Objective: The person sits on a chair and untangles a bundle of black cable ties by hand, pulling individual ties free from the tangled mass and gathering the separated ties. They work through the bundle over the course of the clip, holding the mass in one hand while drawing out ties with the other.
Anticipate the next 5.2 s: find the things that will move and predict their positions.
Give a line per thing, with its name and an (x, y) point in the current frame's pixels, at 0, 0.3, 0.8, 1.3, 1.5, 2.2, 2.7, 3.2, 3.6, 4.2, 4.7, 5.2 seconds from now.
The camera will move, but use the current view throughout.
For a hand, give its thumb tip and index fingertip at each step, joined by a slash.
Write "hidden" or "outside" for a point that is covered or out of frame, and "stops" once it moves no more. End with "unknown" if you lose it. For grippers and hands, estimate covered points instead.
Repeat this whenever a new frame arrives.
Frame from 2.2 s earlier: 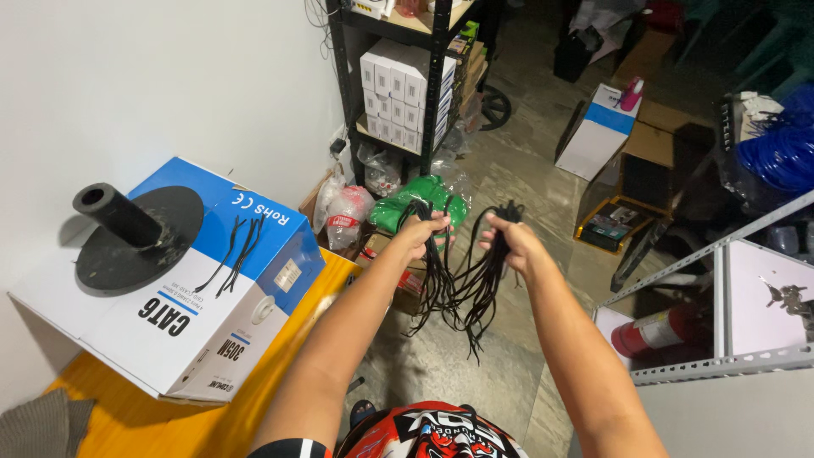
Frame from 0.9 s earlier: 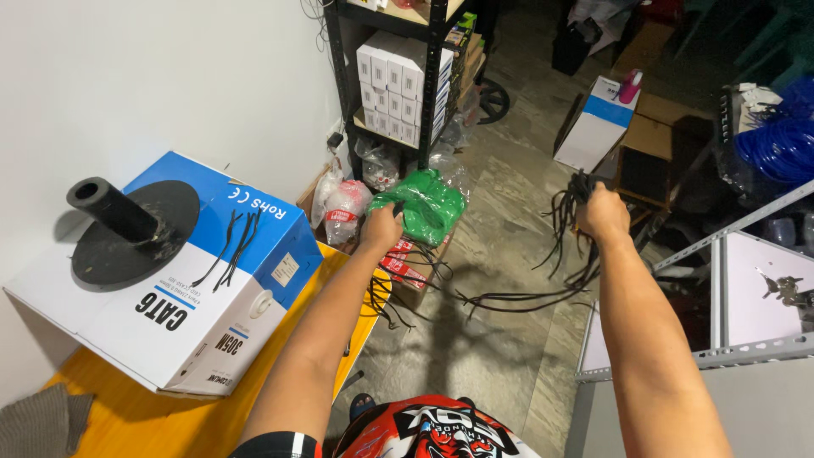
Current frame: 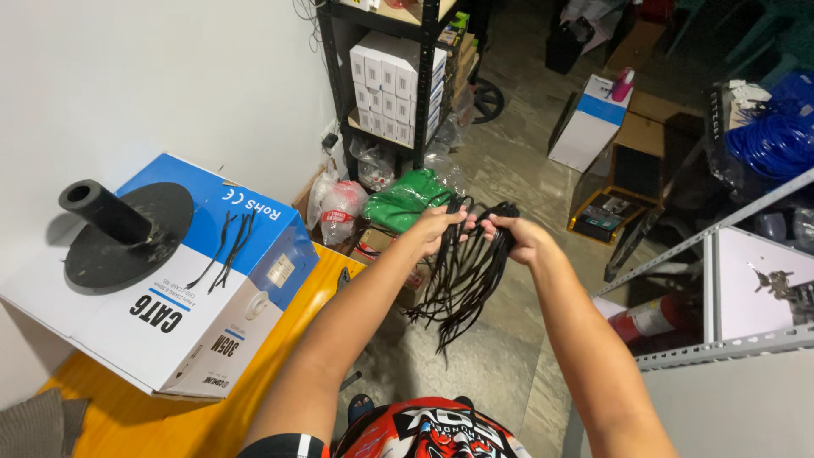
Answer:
tangled bundle of black cable ties: (448, 254) (451, 251) (433, 255) (439, 252) (441, 252) (431, 251) (453, 252) (432, 246) (440, 245) (441, 245) (410, 245) (447, 251)
left hand: (467, 208)/(471, 207) (471, 201)/(473, 199) (452, 202)/(455, 203) (464, 205)/(466, 207) (466, 208)/(469, 207) (450, 206)/(457, 207) (472, 210)/(480, 209) (451, 208)/(447, 212) (464, 213)/(459, 214) (463, 203)/(462, 210) (435, 198)/(435, 208) (464, 201)/(472, 216)
right hand: (486, 210)/(479, 211) (466, 213)/(460, 210) (493, 211)/(490, 215) (465, 216)/(460, 218) (463, 217)/(460, 215) (482, 206)/(486, 213) (466, 208)/(461, 216) (477, 206)/(482, 213) (466, 210)/(476, 216) (463, 219)/(465, 219) (486, 210)/(490, 212) (466, 214)/(462, 218)

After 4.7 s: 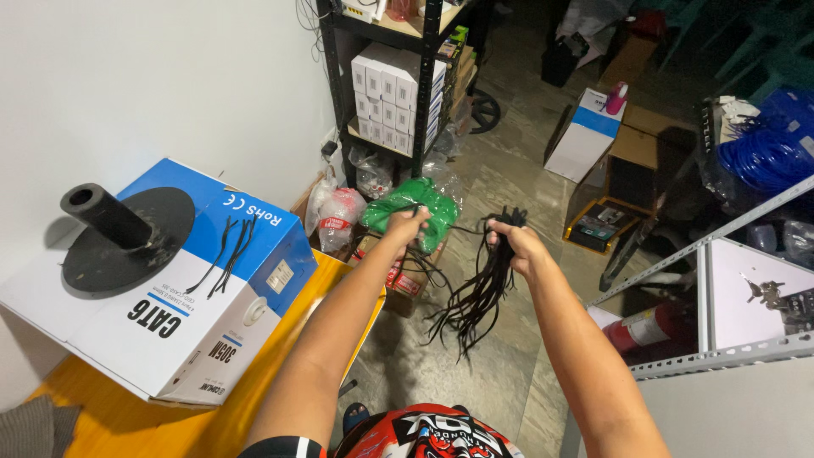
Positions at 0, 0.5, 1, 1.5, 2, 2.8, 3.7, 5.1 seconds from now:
tangled bundle of black cable ties: (410, 252) (446, 259) (410, 252) (476, 260) (467, 267) (475, 206) (474, 256) (456, 243)
gathered bunch of black cable ties: (492, 274) (476, 266) (480, 270) hidden hidden hidden hidden hidden
left hand: (435, 206)/(435, 216) (463, 209)/(471, 224) (421, 189)/(423, 196) (473, 230)/(476, 208) (469, 189)/(483, 217) (513, 101)/(514, 96) (492, 271)/(489, 267) (464, 189)/(474, 200)
right hand: (485, 218)/(489, 220) (466, 221)/(461, 226) (481, 227)/(478, 230) (479, 212)/(473, 217) (456, 233)/(458, 227) (439, 381)/(434, 383) (519, 170)/(500, 163) (452, 224)/(475, 213)

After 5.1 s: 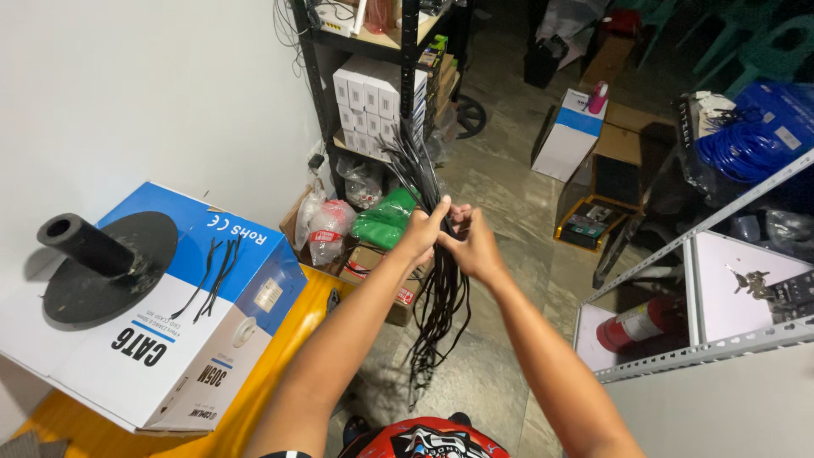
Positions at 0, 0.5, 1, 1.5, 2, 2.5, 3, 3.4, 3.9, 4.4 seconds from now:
tangled bundle of black cable ties: (443, 252) (437, 241) (416, 238) (435, 257) (428, 253) (430, 259) (427, 260) (429, 259) (432, 257) (409, 253)
gathered bunch of black cable ties: hidden hidden (541, 234) (460, 251) (465, 230) (483, 243) (475, 241) (473, 240) (467, 241) (552, 224)
left hand: (447, 198)/(458, 209) (451, 193)/(466, 200) (430, 199)/(436, 205) (459, 224)/(465, 232) (443, 225)/(450, 227) (452, 232)/(456, 229) (448, 235)/(451, 233) (448, 233)/(451, 233) (451, 231)/(453, 233) (427, 222)/(433, 228)
right hand: (438, 234)/(460, 221) (456, 226)/(461, 228) (601, 144)/(592, 151) (463, 182)/(453, 196) (470, 190)/(460, 208) (461, 198)/(466, 199) (470, 191)/(466, 197) (470, 192)/(459, 198) (466, 196)/(458, 206) (572, 157)/(565, 172)

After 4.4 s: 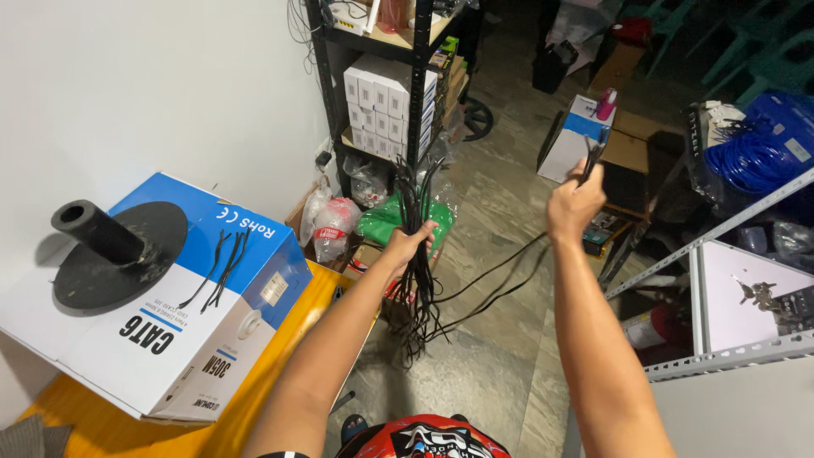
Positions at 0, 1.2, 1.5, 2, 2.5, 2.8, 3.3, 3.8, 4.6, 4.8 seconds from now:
tangled bundle of black cable ties: (416, 252) (442, 260) (441, 260) (432, 255) (421, 250) (412, 245) (419, 254) (440, 220) (447, 121) (464, 145)
gathered bunch of black cable ties: (560, 226) (480, 244) (480, 243) (495, 242) (518, 245) (602, 242) (664, 204) (487, 304) (528, 389) (507, 354)
left hand: (434, 221)/(440, 227) (469, 235)/(466, 233) (471, 237)/(469, 232) (449, 211)/(457, 227) (441, 202)/(441, 222) (439, 208)/(435, 227) (449, 217)/(443, 234) (455, 148)/(455, 170) outside/(473, 17) (492, 85)/(485, 119)
right hand: (583, 160)/(575, 175) (489, 195)/(463, 191) (482, 199)/(461, 195) (508, 180)/(501, 207) (489, 213)/(486, 201) (585, 195)/(587, 186) (689, 142)/(663, 148) (456, 276)/(457, 279) (504, 347)/(502, 372) (499, 291)/(486, 309)

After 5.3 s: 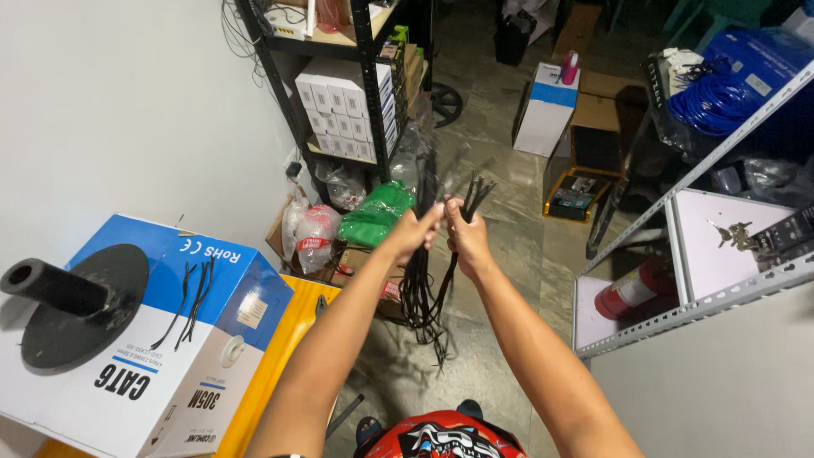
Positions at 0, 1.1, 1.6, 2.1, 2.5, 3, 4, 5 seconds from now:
tangled bundle of black cable ties: (420, 248) (416, 238) (416, 243) (414, 250) (420, 250) (417, 253) (372, 230) (426, 241)
gathered bunch of black cable ties: (455, 252) (462, 238) (460, 244) (483, 234) (460, 236) (453, 241) (560, 221) (466, 228)
left hand: (442, 208)/(442, 222) (441, 204)/(442, 201) (439, 205)/(440, 203) (425, 206)/(441, 214) (437, 207)/(450, 215) (440, 214)/(444, 222) (386, 169)/(384, 192) (448, 199)/(439, 211)
right hand: (453, 204)/(446, 204) (435, 214)/(433, 203) (433, 216)/(432, 213) (490, 170)/(483, 193) (462, 181)/(441, 186) (459, 184)/(437, 189) (588, 144)/(572, 175) (440, 190)/(443, 185)

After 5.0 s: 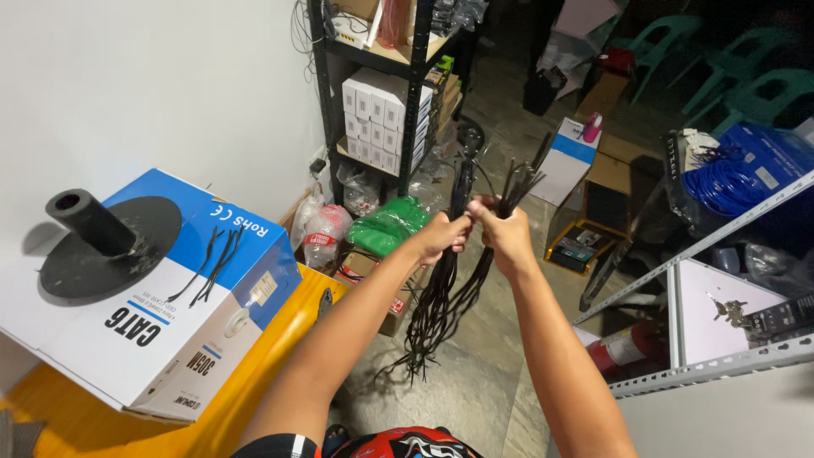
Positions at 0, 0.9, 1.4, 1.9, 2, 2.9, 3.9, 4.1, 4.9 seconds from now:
tangled bundle of black cable ties: (446, 254) (431, 252) (429, 250) (438, 255) (440, 255) (443, 249) (437, 246) (436, 246) (413, 242)
gathered bunch of black cable ties: (491, 248) (495, 246) (490, 256) (474, 257) (474, 257) (472, 254) (467, 255) (466, 255) (580, 214)
left hand: (475, 219)/(465, 228) (466, 224)/(460, 231) (455, 210)/(459, 210) (465, 214)/(470, 210) (465, 213)/(471, 212) (463, 206)/(465, 208) (468, 211)/(472, 216) (466, 213)/(467, 217) (445, 197)/(442, 214)
right hand: (474, 207)/(477, 204) (485, 203)/(487, 202) (501, 201)/(487, 211) (483, 210)/(469, 211) (480, 209)/(464, 210) (468, 213)/(462, 206) (475, 212)/(454, 214) (474, 214)/(451, 222) (646, 129)/(617, 166)

